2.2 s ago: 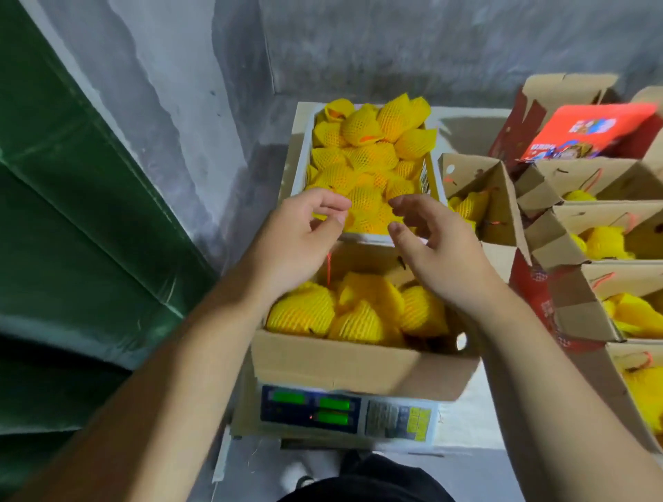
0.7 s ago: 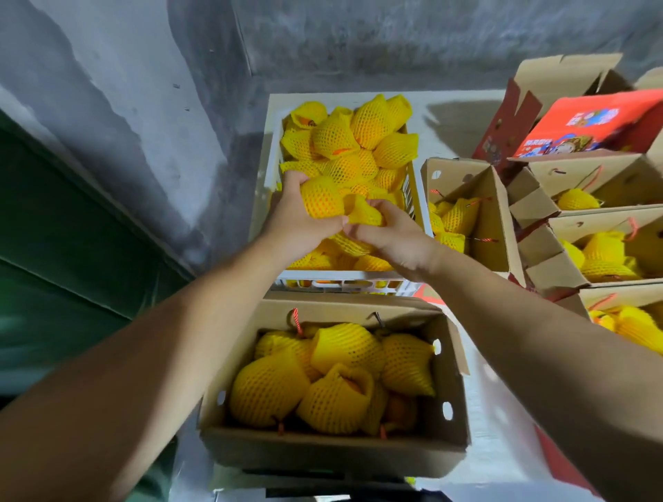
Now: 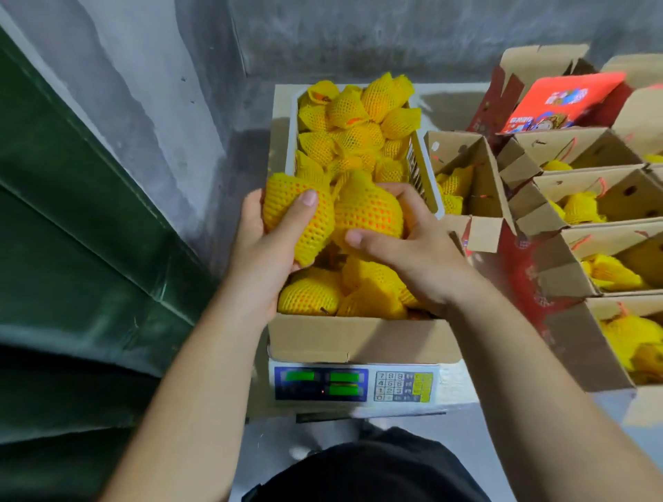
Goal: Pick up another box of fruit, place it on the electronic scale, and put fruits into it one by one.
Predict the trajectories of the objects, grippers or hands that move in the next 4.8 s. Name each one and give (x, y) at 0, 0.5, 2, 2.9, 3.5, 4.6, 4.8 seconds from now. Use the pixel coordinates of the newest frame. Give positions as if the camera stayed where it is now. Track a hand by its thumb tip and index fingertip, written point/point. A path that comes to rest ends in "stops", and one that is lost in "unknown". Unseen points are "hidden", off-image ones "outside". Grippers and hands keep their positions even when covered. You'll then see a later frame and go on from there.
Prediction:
fruit in yellow foam net: (298, 212) (338, 265) stops
fruit in yellow foam net: (367, 212) (415, 237) (413, 261) (421, 293) stops
left hand: (306, 183)/(289, 177) (321, 240)/(275, 209) (333, 359)/(335, 315) (254, 372)/(266, 340) (297, 343)/(309, 309) (322, 205)/(316, 178) (328, 202)/(318, 177)
right hand: (353, 236)/(370, 196) (400, 252)/(421, 206) (404, 304)/(429, 245) (346, 361)/(317, 346) (346, 345)/(319, 323) (371, 210)/(357, 171) (368, 213)/(356, 180)

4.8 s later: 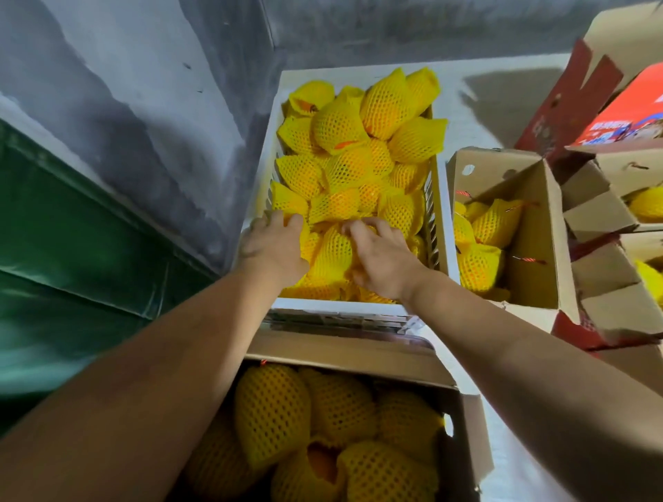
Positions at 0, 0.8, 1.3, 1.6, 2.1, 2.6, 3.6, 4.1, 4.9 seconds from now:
fruit in yellow foam net: (305, 246) (302, 241) (297, 232) (292, 358) (329, 405) (366, 453) stops
fruit in yellow foam net: (334, 254) (347, 232) (371, 219) (365, 374) outside outside outside outside (185, 432)
left hand: (303, 261)/(293, 223) (307, 259)/(295, 219) (323, 257)/(286, 188) (318, 399)/(294, 347) outside outside unknown
right hand: (357, 275)/(342, 231) (338, 256)/(362, 212) (355, 242)/(382, 196) (345, 401)/(364, 325) outside outside unknown

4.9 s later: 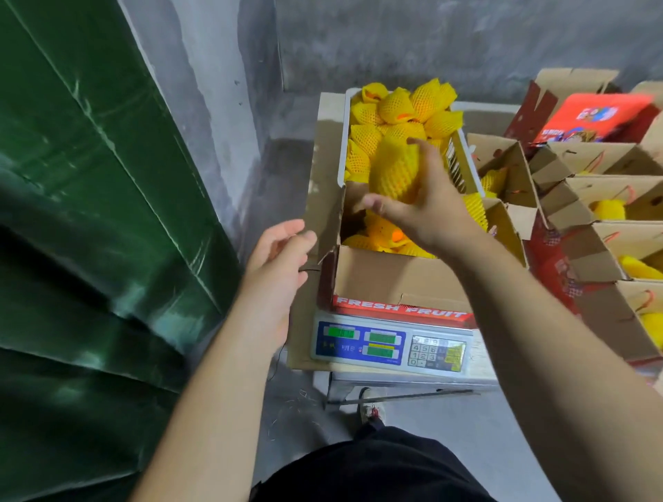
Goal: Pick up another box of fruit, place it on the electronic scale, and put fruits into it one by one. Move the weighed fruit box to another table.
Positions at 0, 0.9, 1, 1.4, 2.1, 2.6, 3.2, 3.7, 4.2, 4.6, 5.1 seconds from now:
open cardboard fruit box: (425, 259) (425, 259) (425, 259) (425, 259) (413, 256) (394, 271) (569, 291) outside outside outside outside
fruit in yellow foam net: (396, 171) outside stops
left hand: (313, 232)/(309, 221) (331, 264)/(343, 251) (328, 264)/(339, 250) (332, 258)/(343, 245) (421, 214)/(417, 188) (341, 233)/(339, 247) (511, 212)/(500, 231) outside outside outside outside
right hand: (365, 198)/(408, 146) (379, 263)/(377, 237) (378, 262)/(377, 239) (392, 249)/(389, 229) (496, 247)/(495, 239) (493, 234)/(480, 232) outside outside outside outside outside

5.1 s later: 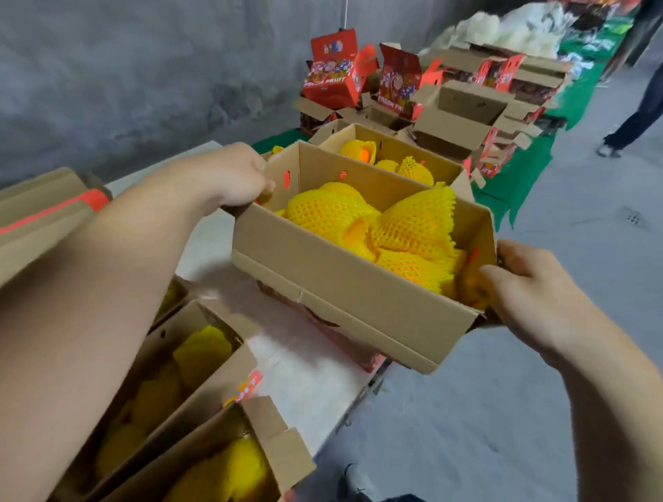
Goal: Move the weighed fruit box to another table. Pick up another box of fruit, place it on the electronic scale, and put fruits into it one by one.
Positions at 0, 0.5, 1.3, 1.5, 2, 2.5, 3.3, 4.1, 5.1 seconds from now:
open cardboard fruit box: (363, 254) (350, 252) (365, 227) (365, 227) (365, 227) (365, 227) (365, 227) hidden hidden
open cardboard fruit box: (218, 466) (218, 466) (218, 466) (218, 466) outside outside outside hidden hidden
left hand: (273, 184)/(262, 196) (299, 180)/(300, 190) (219, 358)/(231, 341) (81, 500)/(88, 472) outside outside outside unknown
right hand: (475, 282)/(466, 286) (443, 225)/(448, 234) (338, 274)/(329, 258) (270, 317)/(259, 296) (242, 475)/(242, 396) (289, 425)/(271, 430) (203, 397)/(233, 393) unknown

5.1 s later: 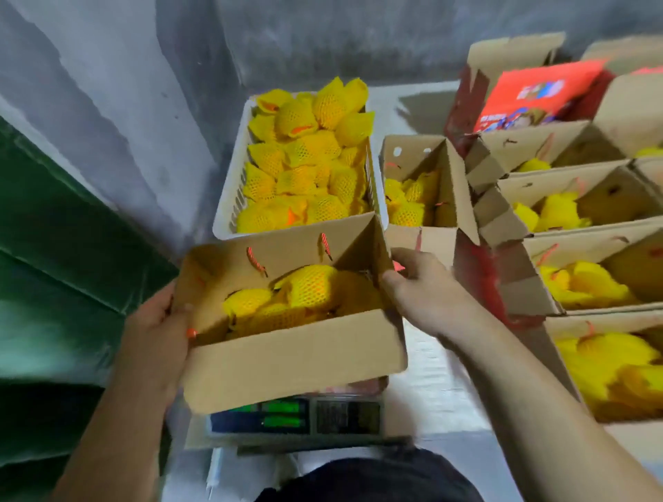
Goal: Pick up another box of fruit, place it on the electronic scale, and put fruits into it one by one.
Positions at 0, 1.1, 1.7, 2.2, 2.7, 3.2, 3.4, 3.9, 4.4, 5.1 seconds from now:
open cardboard fruit box: (290, 316) (280, 305) stops
left hand: (190, 298)/(200, 274) (108, 414)/(125, 388) (66, 491)/(81, 467) outside outside outside/(83, 497) (98, 466)/(108, 452) (115, 322)/(116, 309) (257, 192)/(270, 184) (269, 236)/(257, 217)
right hand: (382, 271)/(368, 269) (248, 425)/(236, 380) (242, 487)/(223, 443) outside/(197, 467) outside/(208, 467) (237, 488)/(216, 450) (234, 456)/(218, 415) (241, 317)/(235, 275) (356, 196)/(350, 180) (354, 227)/(359, 225)

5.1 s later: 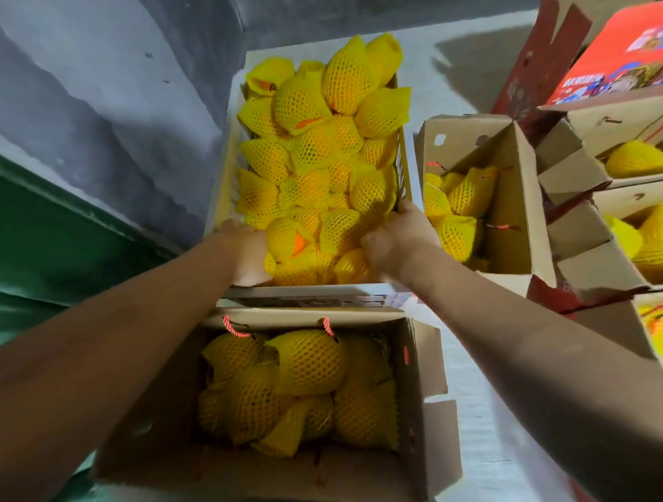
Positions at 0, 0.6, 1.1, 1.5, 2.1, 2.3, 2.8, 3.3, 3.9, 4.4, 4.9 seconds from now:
fruit in yellow foam net: (288, 240) (283, 239) (241, 237) (172, 320) outside stops
fruit in yellow foam net: (354, 267) (354, 267) (351, 261) (241, 316) outside outside outside outside outside outside hidden
left hand: (272, 274)/(256, 243) (294, 256)/(272, 228) (185, 203)/(208, 225) (127, 371)/(167, 325) outside/(81, 490) outside outside outside outside outside outside/(130, 496)
right hand: (381, 260)/(389, 257) (381, 262)/(350, 231) (373, 257)/(341, 224) (269, 326)/(277, 227) outside outside outside outside outside outside outside

